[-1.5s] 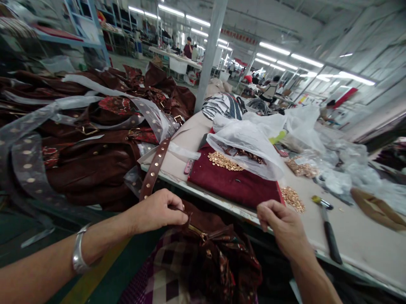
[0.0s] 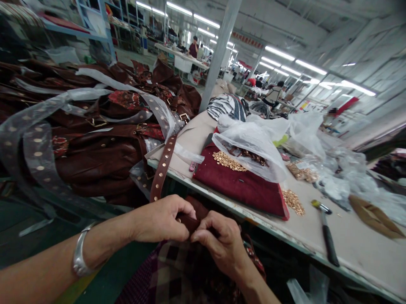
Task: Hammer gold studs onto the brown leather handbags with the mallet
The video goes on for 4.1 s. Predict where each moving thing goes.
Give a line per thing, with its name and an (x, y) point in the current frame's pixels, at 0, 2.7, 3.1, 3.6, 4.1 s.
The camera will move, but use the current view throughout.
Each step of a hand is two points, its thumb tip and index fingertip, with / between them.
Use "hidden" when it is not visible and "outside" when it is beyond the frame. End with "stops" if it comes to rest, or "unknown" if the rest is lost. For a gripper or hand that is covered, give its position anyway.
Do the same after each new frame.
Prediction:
brown leather handbag with studded strap: (203, 232) hidden (267, 251) (261, 267) (257, 271)
right hand: (192, 232)/(198, 242) (218, 166)/(218, 168) (245, 220)/(243, 220) (255, 262)/(252, 266) (254, 271)/(252, 272)

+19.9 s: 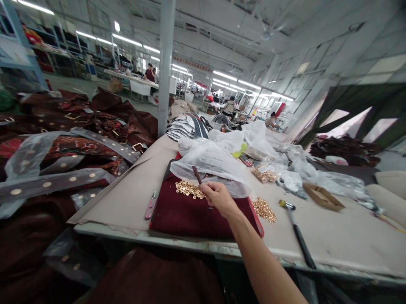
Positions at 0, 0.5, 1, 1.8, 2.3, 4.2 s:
brown leather handbag with studded strap: hidden outside outside outside outside (162, 248)
brown leather zipper pull strip: (199, 180) (218, 247) outside outside outside (200, 221)
right hand: (198, 185)/(201, 194) outside/(192, 285) outside outside outside (200, 215)/(196, 220)

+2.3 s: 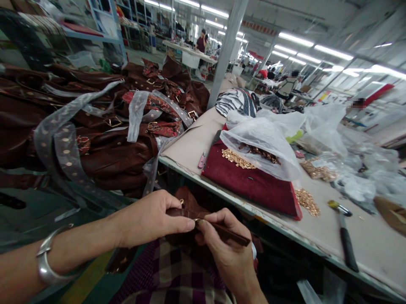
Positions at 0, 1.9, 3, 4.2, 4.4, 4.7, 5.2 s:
brown leather handbag with studded strap: (188, 224) (213, 186) (222, 192) (212, 199) (207, 193) (207, 199) (209, 211)
yellow-tipped mallet with black handle: (344, 234) (344, 234) (347, 233) (309, 218) (358, 233) (356, 230) (356, 230)
brown leather zipper pull strip: (227, 232) (238, 185) (244, 191) (244, 191) (236, 194) (236, 198) (234, 206)
left hand: (196, 225)/(173, 232) (227, 185)/(238, 177) (220, 186)/(237, 182) (225, 194)/(237, 187) (218, 206)/(237, 197) unknown
right hand: (200, 221)/(203, 227) (243, 177)/(239, 179) (340, 243)/(338, 234) (323, 237)/(328, 231) (361, 252)/(365, 248) (331, 225)/(326, 220) (300, 203)/(301, 207)

